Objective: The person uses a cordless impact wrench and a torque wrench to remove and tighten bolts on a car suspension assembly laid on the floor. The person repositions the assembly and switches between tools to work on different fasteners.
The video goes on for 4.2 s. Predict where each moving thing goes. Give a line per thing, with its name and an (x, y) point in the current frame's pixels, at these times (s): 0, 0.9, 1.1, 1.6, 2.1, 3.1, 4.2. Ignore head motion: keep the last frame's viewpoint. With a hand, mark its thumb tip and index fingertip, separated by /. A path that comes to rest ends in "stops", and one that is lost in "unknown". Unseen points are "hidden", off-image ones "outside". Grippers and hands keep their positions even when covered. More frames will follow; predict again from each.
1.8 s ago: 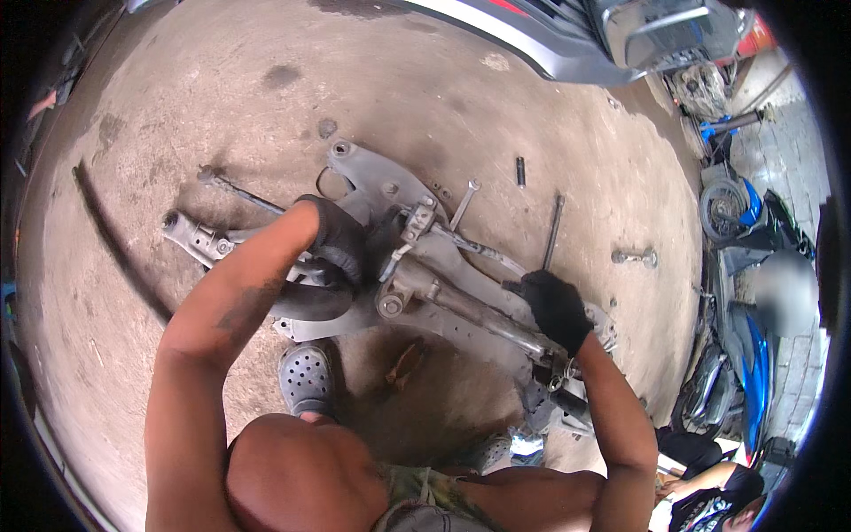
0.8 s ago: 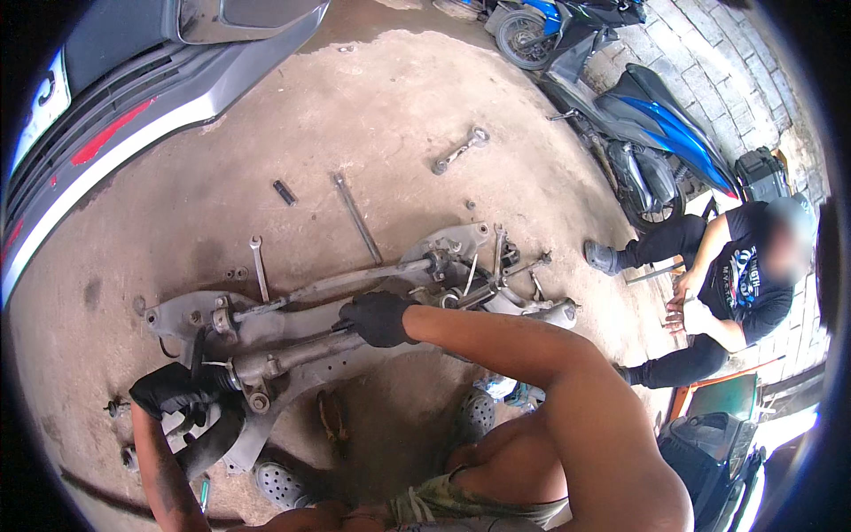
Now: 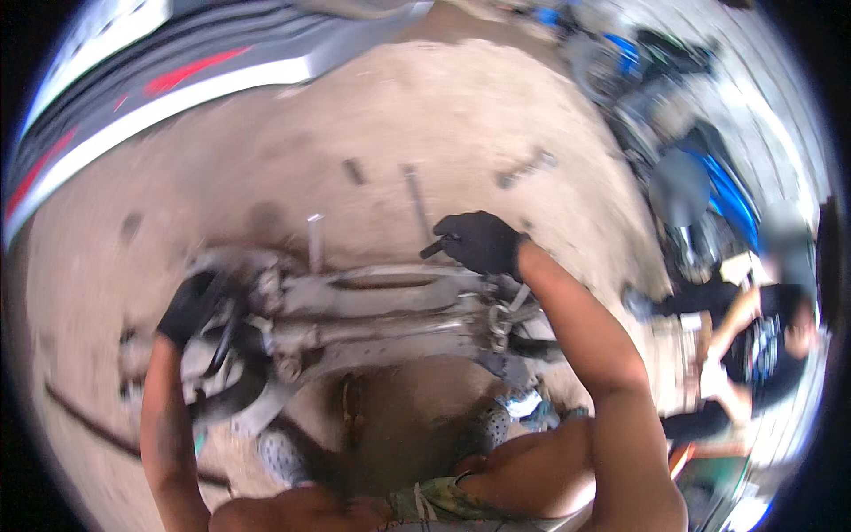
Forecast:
left hand: (223, 284)/(228, 279) (221, 288)/(225, 277) (229, 293)/(237, 282) (245, 286)/(253, 278) (272, 269)/(273, 262) (239, 281)/(242, 256) (248, 265)/(253, 252)
right hand: (446, 244)/(444, 234) (255, 307)/(261, 299) (250, 309)/(254, 299) (274, 287)/(286, 288) (297, 262)/(293, 259) (253, 279)/(254, 268) (327, 269)/(312, 227)

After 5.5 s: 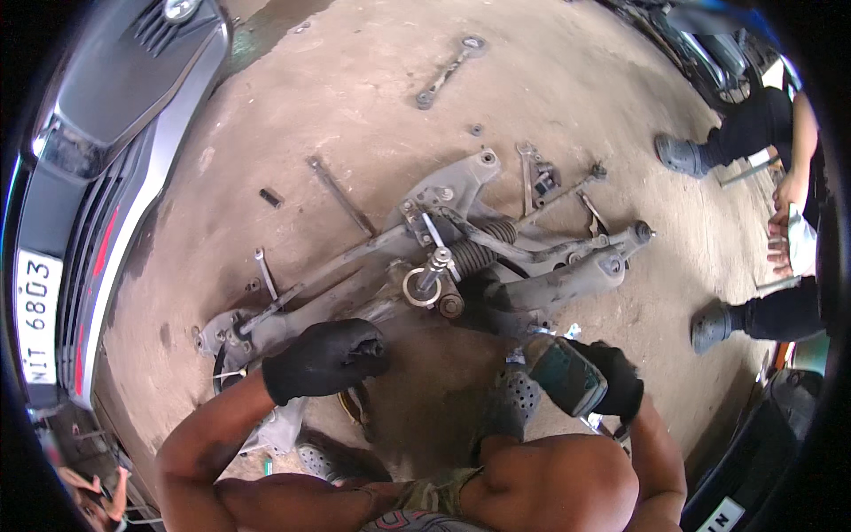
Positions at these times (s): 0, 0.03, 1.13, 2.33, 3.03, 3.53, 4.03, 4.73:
teal cordless impact wrench: (568, 375) (568, 378) (435, 359) (432, 165) (443, 154) (441, 151) (447, 150) (482, 195)
black deep impact socket: (371, 348) (372, 350) hidden hidden hidden hidden hidden (435, 229)
left hand: (380, 356)/(369, 341) (387, 361)/(375, 348) (367, 376)/(358, 363) (347, 355)/(325, 314) (346, 346)/(326, 311) stops
right hand: (561, 397)/(560, 337) (556, 401)/(552, 340) (424, 396)/(397, 375) (456, 176)/(449, 161) (470, 176)/(460, 159) (467, 175)/(456, 154) (477, 173)/(462, 149) (504, 219)/(493, 194)

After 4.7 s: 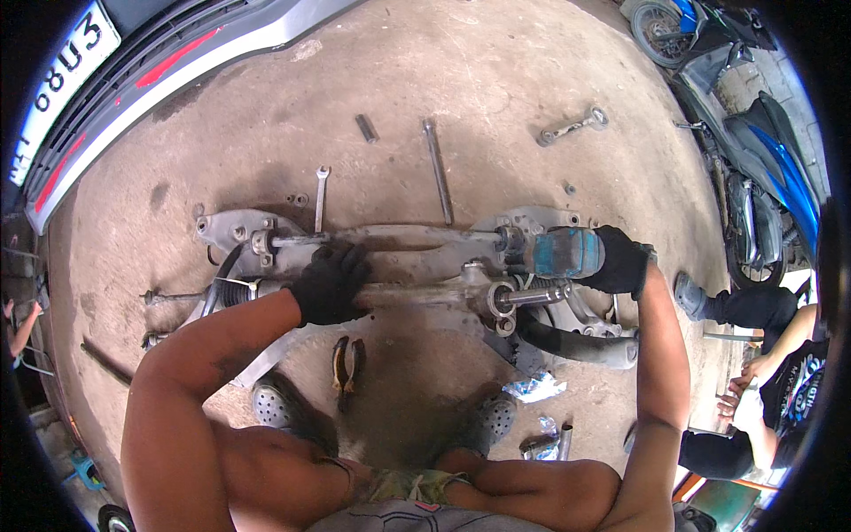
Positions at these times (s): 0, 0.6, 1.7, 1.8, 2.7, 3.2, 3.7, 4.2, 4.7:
teal cordless impact wrench: (565, 253) (562, 251) (557, 249) (559, 249) (279, 185) (271, 192) (263, 196) (262, 233) (246, 238)
left hand: (364, 313)/(364, 267) (365, 311)/(364, 265) (364, 312)/(364, 264) (366, 312)/(367, 263) (232, 128)/(277, 158) (230, 148)/(266, 169) (222, 152)/(260, 166) (216, 188)/(253, 209) (201, 203)/(232, 206)
right hand: (572, 282)/(574, 257) (571, 277)/(575, 259) (574, 268)/(563, 242) (573, 267)/(562, 241) (290, 223)/(296, 193) (282, 228)/(292, 200) (283, 228)/(285, 199) (276, 266)/(282, 240) (274, 260)/(283, 239)

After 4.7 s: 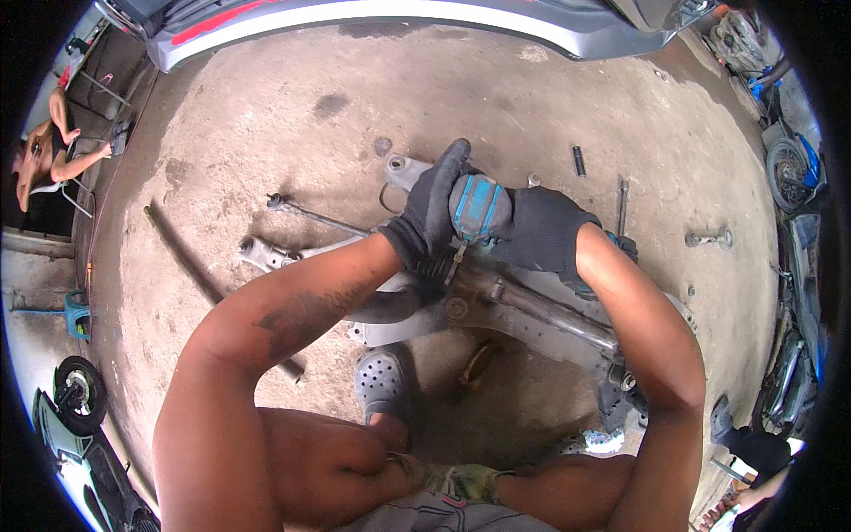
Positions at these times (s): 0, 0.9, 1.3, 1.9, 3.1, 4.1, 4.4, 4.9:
teal cordless impact wrench: (481, 209) (503, 203) (503, 221) (473, 223) (474, 220) (482, 219) (479, 219) (480, 176)
left hand: (458, 149)/(484, 172) (543, 201)/(536, 192) (522, 189)/(507, 193) (488, 177)/(489, 176) (487, 180)/(486, 178) (494, 197)/(487, 181) (485, 201)/(478, 186) (481, 174)/(480, 153)
right hand: (499, 244)/(506, 227) (520, 248)/(506, 224) (516, 236)/(505, 213) (496, 227)/(477, 202) (497, 236)/(478, 210) (514, 242)/(495, 223) (521, 234)/(502, 225) (527, 213)/(517, 188)

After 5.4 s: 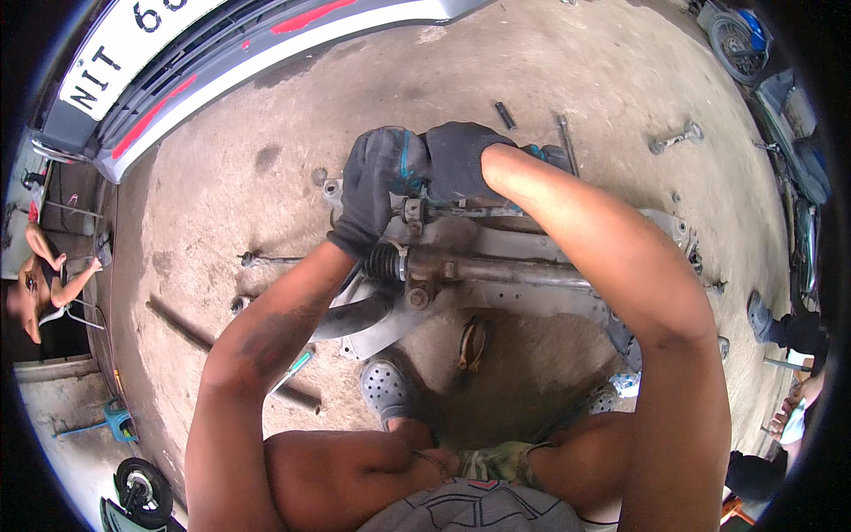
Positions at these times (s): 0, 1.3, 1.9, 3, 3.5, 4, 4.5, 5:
teal cordless impact wrench: (407, 160) (394, 169) (402, 162) (392, 161) (398, 147) (648, 176) (680, 210) (667, 215)
black deep impact socket: hidden hidden hidden hidden hidden (610, 188) (642, 214) hidden
left hand: (401, 175)/(397, 133) (400, 195)/(382, 151) (402, 183)/(383, 140) (403, 193)/(387, 150) (391, 163)/(384, 119) (490, 257)/(487, 205) (458, 294)/(463, 211) (456, 292)/(462, 210)
right hand: (434, 185)/(436, 170) (431, 183)/(421, 171) (436, 193)/(426, 180) (438, 189)/(424, 177) (445, 169)/(436, 154) (657, 209)/(655, 188) (678, 241)/(676, 221) (672, 240)/(672, 215)

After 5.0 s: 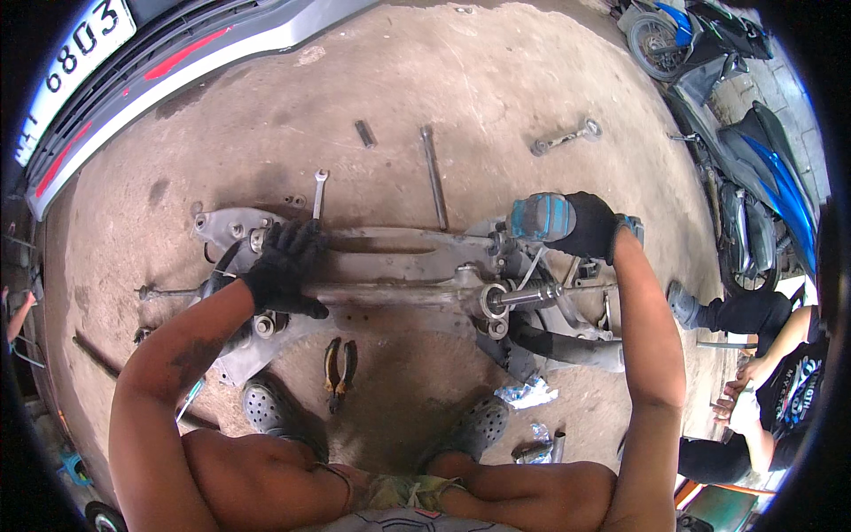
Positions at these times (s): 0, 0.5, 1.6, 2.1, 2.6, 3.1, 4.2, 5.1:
teal cordless impact wrench: (544, 218) (542, 201) (554, 207) (546, 198) (547, 202) (598, 229) (577, 253) (575, 254)
black deep impact socket: hidden hidden (508, 228) (506, 223) (505, 224) (535, 241) (522, 271) (521, 271)
right hand: (550, 245)/(551, 218) (557, 231)/(553, 203) (562, 237)/(556, 205) (563, 229)/(556, 202) (564, 222)/(554, 197) (604, 262)/(598, 237) (573, 274)/(570, 254) (577, 278)/(573, 257)

